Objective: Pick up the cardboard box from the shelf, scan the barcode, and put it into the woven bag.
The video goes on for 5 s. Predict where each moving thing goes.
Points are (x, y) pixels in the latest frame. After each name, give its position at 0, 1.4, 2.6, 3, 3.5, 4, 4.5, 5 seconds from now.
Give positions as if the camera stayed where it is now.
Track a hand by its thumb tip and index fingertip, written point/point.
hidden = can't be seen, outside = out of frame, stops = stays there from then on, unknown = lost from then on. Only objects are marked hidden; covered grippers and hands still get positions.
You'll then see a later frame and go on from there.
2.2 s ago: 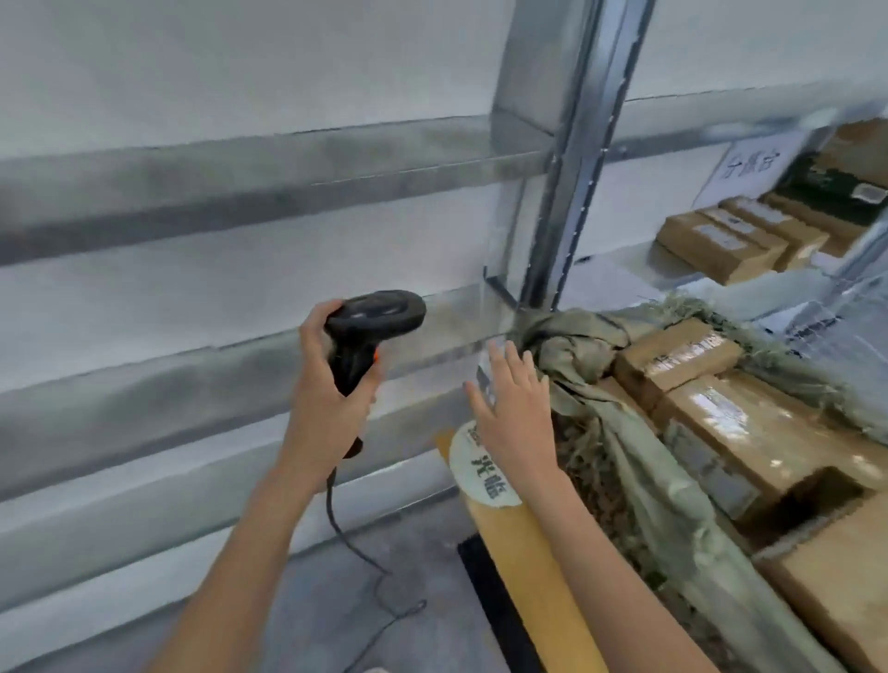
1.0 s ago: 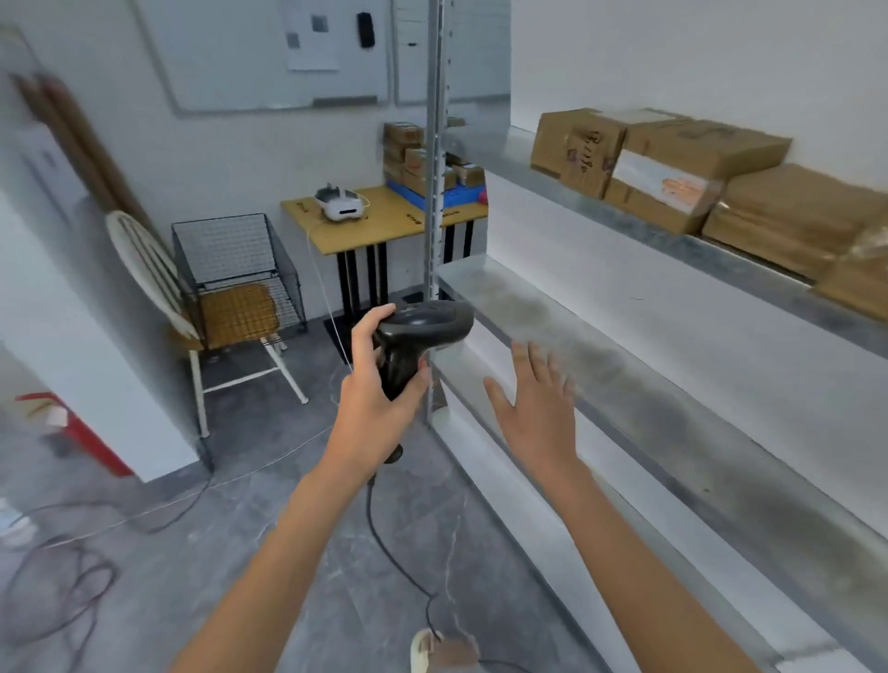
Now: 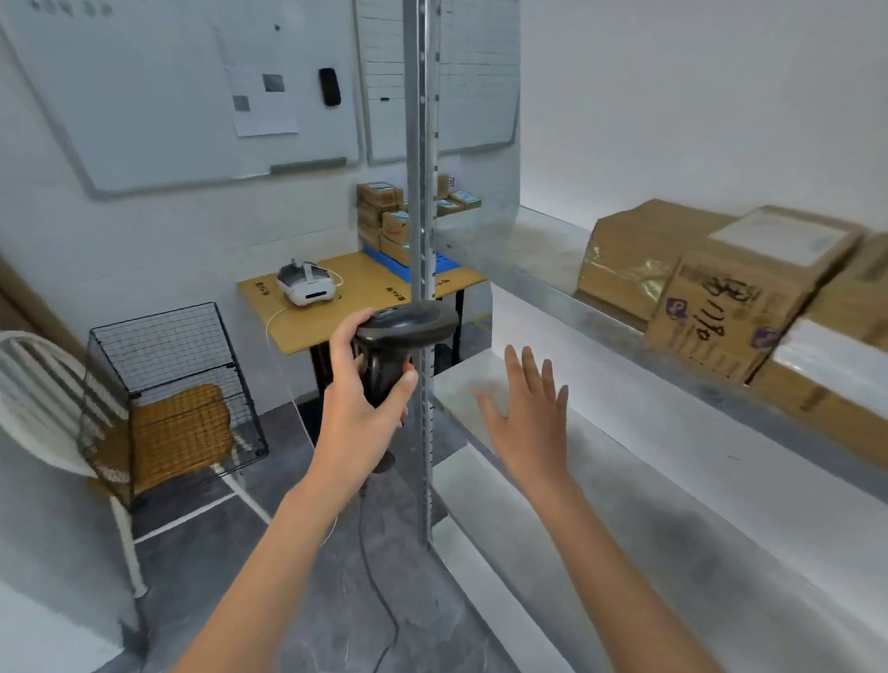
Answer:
black handheld barcode scanner: (395, 343) (473, 232) (438, 256) (430, 324) (446, 373) (451, 368) (448, 374) (454, 383)
small taped cardboard box: (641, 258) (657, 257) (578, 273) (495, 419) (484, 441) (498, 448) (519, 453) (517, 456)
left hand: (409, 370)/(372, 308) (483, 258)/(462, 203) (450, 287)/(422, 230) (436, 350)/(418, 300) (451, 396)/(447, 356) (455, 397)/(453, 349) (447, 408)/(443, 348) (448, 415)/(450, 356)
right hand: (483, 384)/(512, 344) (591, 235)/(640, 218) (514, 265)/(566, 217) (465, 405)/(511, 377) (479, 432)/(530, 419) (488, 440)/(545, 429) (509, 452)/(566, 440) (500, 453)/(548, 432)

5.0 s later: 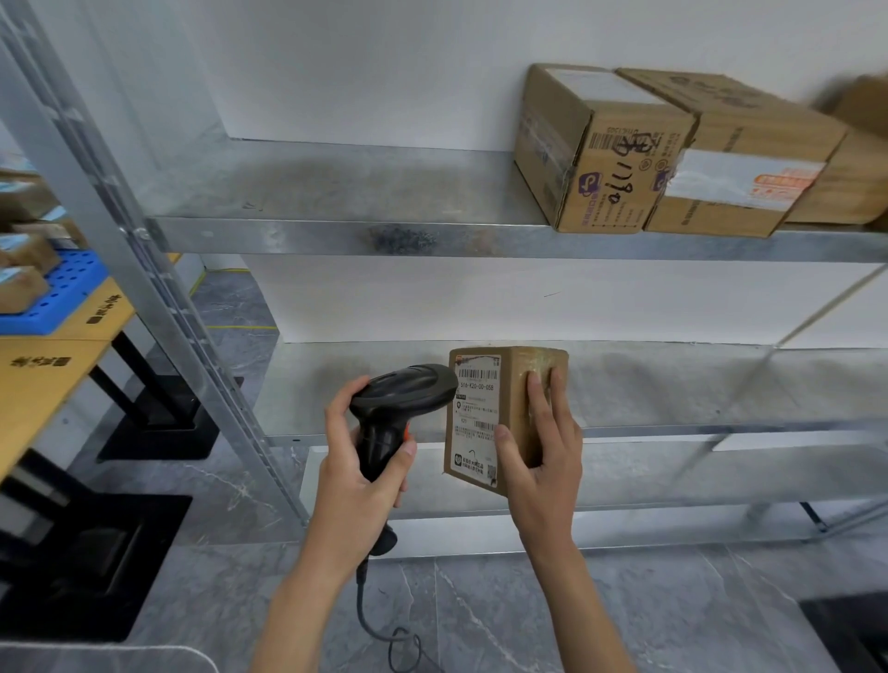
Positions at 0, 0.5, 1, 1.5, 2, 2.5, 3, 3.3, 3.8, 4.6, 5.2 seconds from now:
black handheld barcode scanner: (393, 407) (393, 406) (390, 402) (370, 404) (518, 390) outside outside outside outside outside outside
small taped cardboard box: (505, 418) (505, 416) (506, 413) (498, 409) (665, 446) outside outside outside outside outside outside
left hand: (405, 445)/(372, 380) (408, 442)/(373, 381) (406, 438)/(369, 378) (390, 438)/(351, 378) (523, 423)/(514, 362) outside outside outside outside outside outside
right hand: (501, 430)/(533, 373) (499, 428)/(533, 369) (502, 423)/(535, 366) (497, 420)/(528, 364) (641, 463)/(681, 418) outside outside outside outside outside outside

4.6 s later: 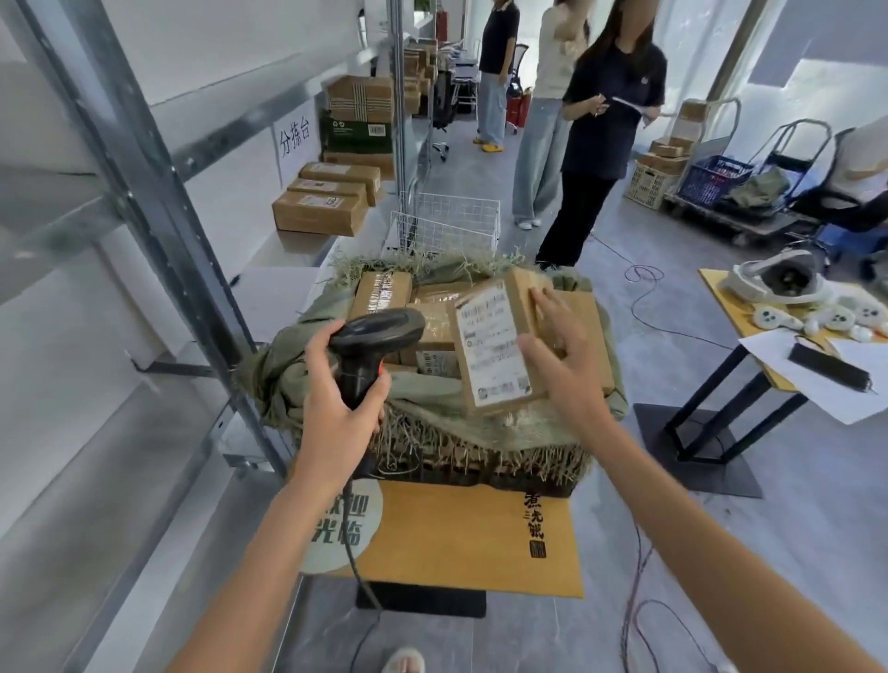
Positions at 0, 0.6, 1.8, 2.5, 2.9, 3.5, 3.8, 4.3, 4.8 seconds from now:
black handheld barcode scanner: (366, 348) (376, 280) (377, 277) (238, 445) outside hidden hidden hidden hidden
small taped cardboard box: (505, 341) (452, 313) (458, 340) (491, 356) hidden hidden hidden hidden hidden
left hand: (383, 376)/(351, 321) (386, 304)/(361, 259) (389, 300)/(365, 259) (272, 455)/(202, 434) outside unknown
right hand: (519, 339)/(536, 285) (469, 349)/(434, 323) (436, 355)/(422, 332) (336, 414)/(313, 369) outside unknown

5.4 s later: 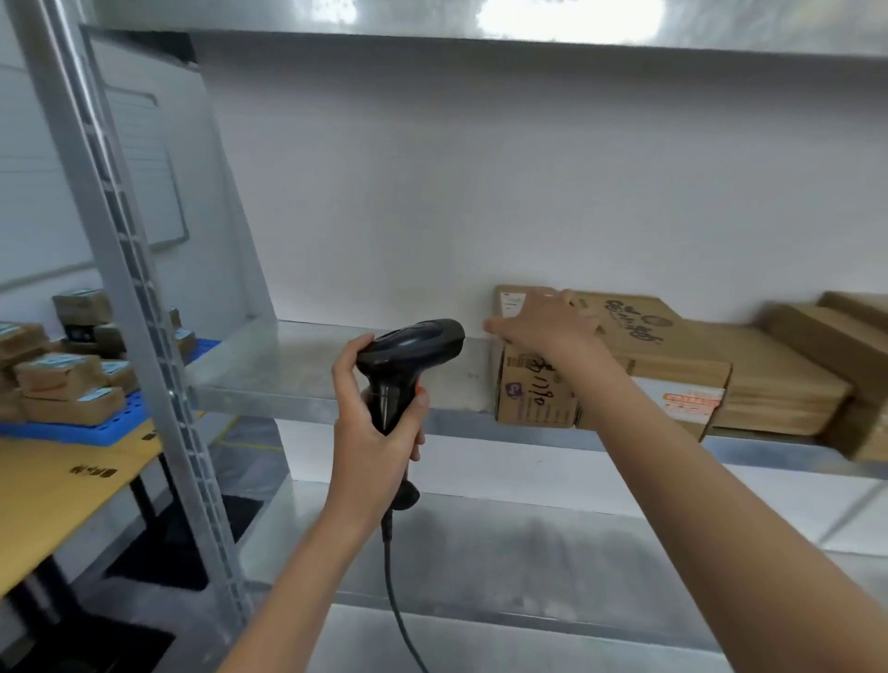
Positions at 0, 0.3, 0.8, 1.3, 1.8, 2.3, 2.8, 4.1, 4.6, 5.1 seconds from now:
black handheld barcode scanner: (401, 362) (368, 382) (357, 380) (339, 487) (316, 556) (332, 556) (350, 568) (316, 576) (281, 595) (477, 669)
long cardboard box with white label and purple print: (534, 361) (528, 361) (496, 362) (448, 479) (410, 561) (422, 562) (477, 579) (478, 578) (455, 616) outside
left hand: (420, 391)/(380, 336) (387, 416)/(342, 357) (381, 410)/(332, 357) (362, 511)/(324, 462) (335, 586)/(306, 533) (352, 586)/(321, 535) (363, 606)/(333, 537) (330, 615)/(296, 549) (300, 632)/(260, 569) outside/(468, 633)
right hand: (488, 324)/(534, 301) (481, 325)/(513, 317) (456, 352)/(491, 312) (389, 540)/(453, 454) (407, 592)/(446, 518) (404, 607)/(459, 533) (441, 625)/(497, 556) (426, 626)/(482, 562) (411, 655)/(475, 589) outside

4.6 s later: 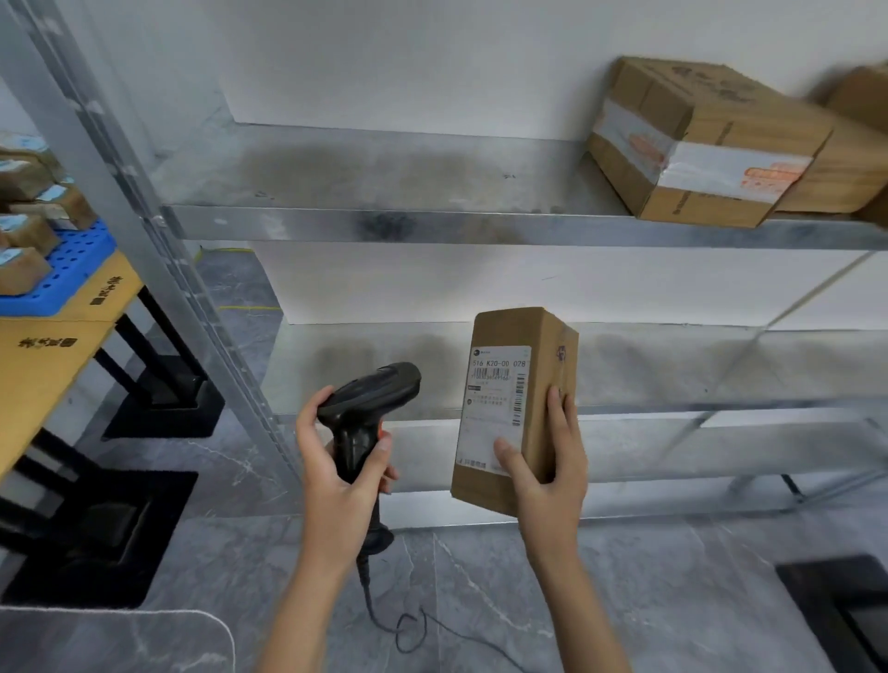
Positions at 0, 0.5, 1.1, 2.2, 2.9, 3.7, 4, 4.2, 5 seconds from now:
black handheld barcode scanner: (362, 411) (554, 442) (862, 530) outside outside outside outside outside outside
long cardboard box with white label and purple print: (515, 409) (649, 485) outside outside outside outside outside outside outside
left hand: (384, 439)/(339, 389) (570, 468)/(546, 417) (875, 573)/(864, 498) outside outside outside outside outside outside
right hand: (498, 440)/(550, 382) (636, 521)/(696, 481) (886, 605)/outside outside outside outside outside outside outside

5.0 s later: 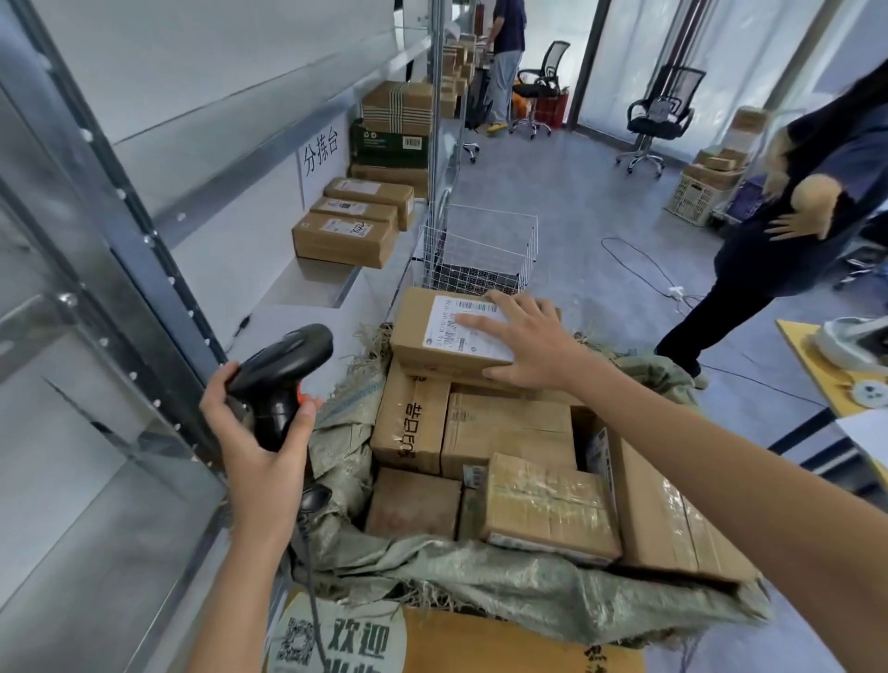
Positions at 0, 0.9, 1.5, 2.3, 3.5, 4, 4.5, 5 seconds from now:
long cardboard box with white label and purple print: (469, 339) (458, 342) (454, 356) (454, 356) hidden hidden hidden hidden
left hand: (312, 399)/(242, 359) (332, 393)/(261, 350) (306, 410)/(233, 362) unknown
right hand: (483, 370)/(458, 312) (469, 379)/(446, 302) (417, 362)/(418, 297) outside unknown

